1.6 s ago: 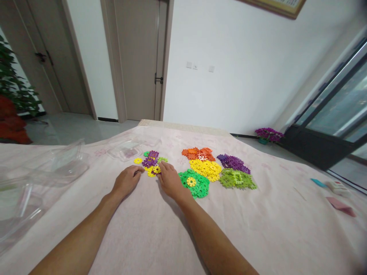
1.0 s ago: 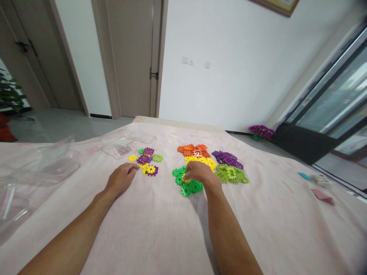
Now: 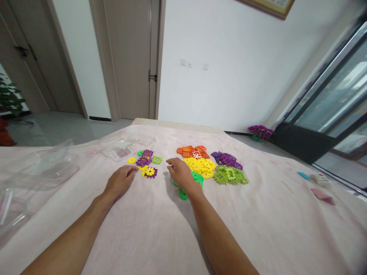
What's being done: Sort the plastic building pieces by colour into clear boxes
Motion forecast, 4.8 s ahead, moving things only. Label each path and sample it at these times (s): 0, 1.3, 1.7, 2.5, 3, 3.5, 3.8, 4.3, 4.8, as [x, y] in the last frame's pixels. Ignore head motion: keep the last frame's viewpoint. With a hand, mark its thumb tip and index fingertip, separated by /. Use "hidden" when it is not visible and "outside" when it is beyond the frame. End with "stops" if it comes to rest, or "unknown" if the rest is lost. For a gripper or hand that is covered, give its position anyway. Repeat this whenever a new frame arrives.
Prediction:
purple square piece: [152, 173] [153, 175] [151, 177] [153, 175] [167, 170] hidden hidden hidden hidden
lime green square piece: [157, 160] [157, 160] [157, 160] [157, 160] [157, 160] [157, 160] [157, 160] [157, 160] [158, 169]
purple square piece: [148, 154] [148, 154] [148, 154] [148, 154] [148, 154] [148, 154] [148, 154] [148, 154] [153, 165]
purple square piece: [142, 163] [142, 163] [142, 163] [142, 163] [142, 163] [142, 163] [142, 163] [144, 161] [147, 169]
left hand: [134, 173]/[138, 170] [144, 180]/[147, 175] [143, 178]/[146, 176] [142, 176]/[145, 176] [142, 176]/[145, 175] [141, 177]/[144, 175] [142, 177]/[144, 175] [146, 159]/[144, 152] [153, 171]/[153, 162]
right hand: [170, 167]/[167, 162] [151, 178]/[149, 173] [153, 174]/[153, 176] [155, 175]/[155, 165] [170, 169]/[168, 169] [219, 156]/[220, 155] [199, 156]/[198, 151] [157, 177]/[159, 165] [161, 176]/[161, 163]

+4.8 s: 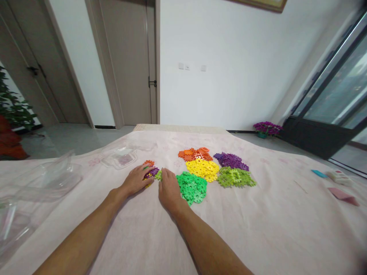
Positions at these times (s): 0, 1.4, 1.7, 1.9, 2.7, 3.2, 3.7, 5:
lime green square piece: [159, 175] [179, 186] [179, 186] [179, 186] [192, 173] hidden hidden hidden
purple square piece: [154, 171] [219, 153] hidden hidden hidden hidden hidden hidden
purple square piece: [148, 176] [139, 193] [139, 193] [139, 193] [139, 193] [139, 193] [138, 191] [218, 160]
green round piece: [142, 160] [142, 160] [142, 160] [142, 160] [142, 160] [142, 160] [142, 160] [142, 176]
left hand: [154, 177]/[155, 168] [140, 178]/[143, 175] [140, 178]/[142, 175] [141, 177]/[143, 174] [140, 178]/[143, 175] [141, 178]/[143, 175] [138, 179]/[142, 174] [140, 179]/[143, 175]
right hand: [162, 182]/[162, 169] [217, 155]/[215, 154] unknown

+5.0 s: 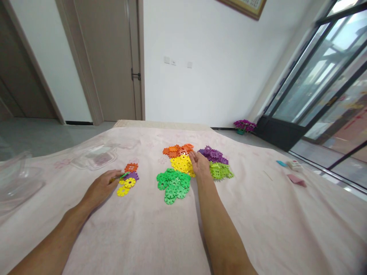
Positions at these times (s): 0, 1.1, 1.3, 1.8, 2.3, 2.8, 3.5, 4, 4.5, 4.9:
purple square piece: [133, 176] [140, 179] [140, 179] [148, 176] [181, 152] hidden hidden hidden hidden hidden
green round piece: [123, 176] [135, 176] [134, 178] [138, 182] [138, 182] [138, 182] [141, 180] [168, 171] hidden hidden
left hand: [121, 179]/[124, 174] [126, 186]/[129, 178] [127, 184]/[129, 177] [126, 182]/[127, 181] [124, 179]/[124, 178] [123, 179]/[124, 178] [120, 178]/[122, 177] [120, 177]/[122, 177] [120, 178]/[122, 177] [111, 174]/[113, 174]
right hand: [194, 153]/[197, 152] [133, 187]/[134, 172] [132, 188]/[131, 173] [142, 174]/[144, 167] [185, 152]/[187, 149] [178, 156]/[178, 151] [137, 185]/[138, 180] [169, 167]/[168, 171] [138, 182]/[136, 177] [130, 186]/[133, 180]

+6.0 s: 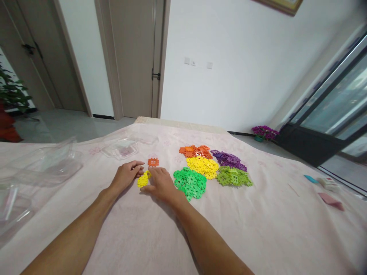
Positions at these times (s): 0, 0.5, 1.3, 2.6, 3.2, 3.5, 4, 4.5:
small bunch of yellow round pieces: [143, 180] [143, 181] [197, 160] hidden hidden hidden hidden hidden
orange square piece: [153, 162] [153, 162] [153, 162] [164, 175] [187, 153] hidden hidden hidden
left hand: [142, 167]/[144, 165] [137, 164]/[139, 161] [139, 165]/[141, 163] [153, 181]/[155, 167] [156, 179]/[156, 170] stops
right hand: [141, 188]/[147, 169] [138, 186]/[141, 175] [196, 160]/[198, 152] [169, 171]/[169, 169] [189, 159]/[186, 153] [212, 167]/[209, 160] [223, 174]/[224, 170] [213, 174]/[209, 170]

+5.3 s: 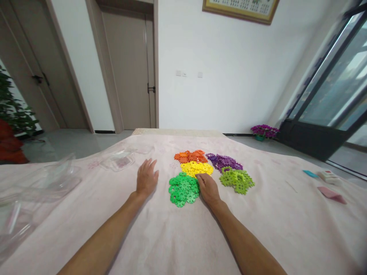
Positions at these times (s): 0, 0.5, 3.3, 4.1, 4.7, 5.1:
clear plastic box: [118, 161] [118, 160] [140, 175] stops
clear lid with label: [119, 158] [119, 156] [157, 169] [119, 168] [118, 171] [118, 173]
left hand: [157, 171]/[157, 161] [122, 161]/[123, 159] [125, 166]/[130, 166] [104, 168]/[105, 169] unknown
right hand: [199, 176]/[195, 178] [199, 177]/[195, 178] [169, 172]/[168, 176] [172, 179]/[176, 169] [167, 195]/[172, 179] [162, 204]/[166, 183]

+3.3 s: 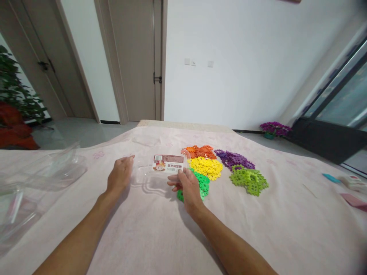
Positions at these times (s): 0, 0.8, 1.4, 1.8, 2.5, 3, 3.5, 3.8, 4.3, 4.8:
clear plastic box: [156, 182] [156, 182] [156, 182] [156, 182] [155, 174] [162, 181] [164, 182] [165, 183] [160, 180] [161, 181]
clear lid with label: [165, 164] [125, 160] [124, 163] stops
handful of green round pieces: [198, 186] [198, 186] [189, 183] [188, 185] [190, 180] [192, 172] [172, 171] [163, 179] stops
left hand: [131, 158]/[136, 158] [110, 160]/[110, 160] unknown
right hand: [179, 168]/[177, 172] [181, 176]/[185, 165] [174, 192]/[180, 174] [169, 201]/[174, 179] [184, 185]/[182, 180] [190, 175]/[188, 170] [171, 166]/[171, 161] [187, 158]/[183, 155] [204, 194]/[204, 184] [196, 197]/[195, 186]

